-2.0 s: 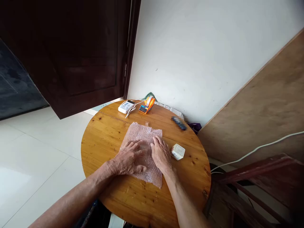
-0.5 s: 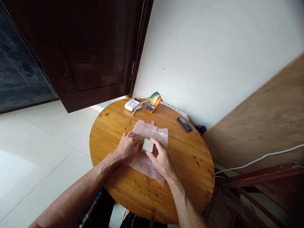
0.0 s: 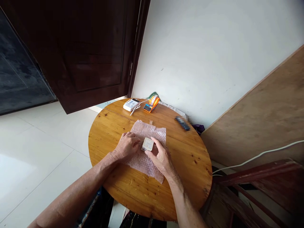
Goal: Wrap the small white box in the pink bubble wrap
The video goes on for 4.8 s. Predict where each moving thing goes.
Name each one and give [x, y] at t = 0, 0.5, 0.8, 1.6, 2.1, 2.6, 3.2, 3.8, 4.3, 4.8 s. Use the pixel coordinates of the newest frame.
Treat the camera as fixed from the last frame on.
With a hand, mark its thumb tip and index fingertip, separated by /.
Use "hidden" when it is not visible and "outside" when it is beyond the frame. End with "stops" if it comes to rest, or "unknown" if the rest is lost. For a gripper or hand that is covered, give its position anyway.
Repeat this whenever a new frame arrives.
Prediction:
pink bubble wrap sheet: [146, 149] [147, 147] [146, 142] [148, 141] [149, 139] [148, 139] [146, 137] [146, 137] [144, 135] [148, 137]
left hand: [137, 144]/[141, 144] [141, 144]/[143, 142] [146, 166]/[146, 156] [142, 151]/[142, 151] [143, 144]/[145, 143] [143, 144]/[143, 144] [145, 143]/[143, 143] [132, 139]/[134, 135] [130, 142]/[123, 137] [138, 140]/[136, 145]
right hand: [149, 149]/[150, 137] [153, 168]/[147, 169] [152, 161]/[150, 165] [155, 150]/[153, 138] [153, 145]/[152, 144] [154, 144]/[156, 149] [154, 148]/[152, 145] [145, 151]/[143, 143] [143, 149]/[143, 142] [147, 148]/[141, 143]

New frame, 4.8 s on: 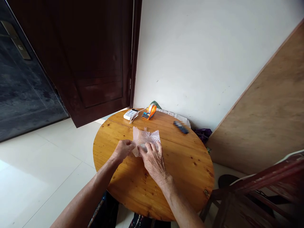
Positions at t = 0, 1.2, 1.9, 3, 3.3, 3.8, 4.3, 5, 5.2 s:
pink bubble wrap sheet: [145, 141] [151, 147] [148, 144] [144, 141] [145, 140] [146, 140] [148, 142] [147, 144] [146, 150]
left hand: [136, 144]/[134, 149] [144, 151]/[147, 150] [145, 152]/[148, 149] [148, 149]/[145, 140] [144, 153]/[147, 146] [144, 154]/[150, 147] [145, 156]/[151, 146] [143, 155]/[146, 144] [144, 154]/[142, 139]
right hand: [145, 152]/[138, 147] [158, 150]/[162, 144] [151, 146]/[151, 143] [150, 151]/[146, 139] [152, 149]/[150, 137] [150, 145]/[145, 138] [151, 139]/[152, 139] [148, 143]/[149, 142] [148, 149]/[146, 150]

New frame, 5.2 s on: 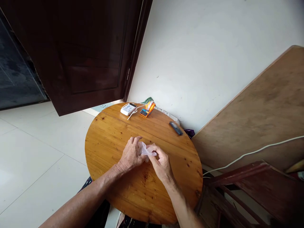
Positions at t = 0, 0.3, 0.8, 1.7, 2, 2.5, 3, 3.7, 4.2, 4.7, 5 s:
left hand: [143, 154]/[141, 138] [145, 154]/[144, 147] [145, 151]/[145, 146] [144, 149]/[140, 137] [144, 149]/[141, 137] [145, 148]/[141, 137] [144, 147]/[140, 138] [144, 155]/[146, 144] [143, 154]/[144, 144] [141, 151]/[142, 141] [142, 150]/[143, 141]
right hand: [150, 151]/[148, 152] [147, 159]/[143, 154] [150, 152]/[147, 149] [147, 148]/[145, 148] [147, 146]/[145, 149] [147, 137]/[145, 141] [147, 141]/[144, 143] [148, 139]/[145, 142] [149, 141]/[146, 143] [147, 144]/[143, 145] [147, 144]/[143, 145]

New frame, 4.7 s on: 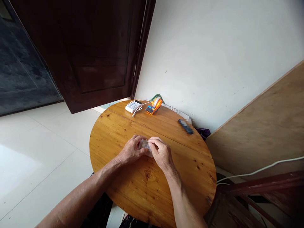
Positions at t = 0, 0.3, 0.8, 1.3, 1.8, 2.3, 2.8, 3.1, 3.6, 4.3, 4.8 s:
left hand: [145, 149]/[146, 140] [146, 148]/[147, 139] [147, 148]/[147, 139] [148, 148]/[147, 139] [146, 150]/[148, 138] [133, 135]/[133, 133] [136, 136]/[135, 134] [137, 138]/[137, 136] [141, 143]/[142, 140] [141, 144]/[142, 140] [138, 140]/[139, 139]
right hand: [151, 142]/[146, 143] [151, 143]/[146, 143] [151, 146]/[147, 147] [151, 147]/[147, 147] [156, 141]/[152, 143] [162, 138]/[159, 138] [160, 139]/[158, 139] [160, 139]/[157, 140] [152, 144]/[150, 139] [149, 147]/[148, 151] [155, 142]/[151, 144]

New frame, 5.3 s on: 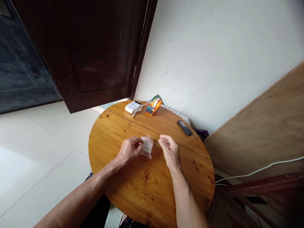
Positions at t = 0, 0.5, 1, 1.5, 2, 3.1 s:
right hand: [159, 139]/[159, 137] [150, 131]/[152, 126] [150, 132]/[151, 128] [151, 141]/[151, 135] [151, 151]/[143, 144] [151, 157]/[143, 149]

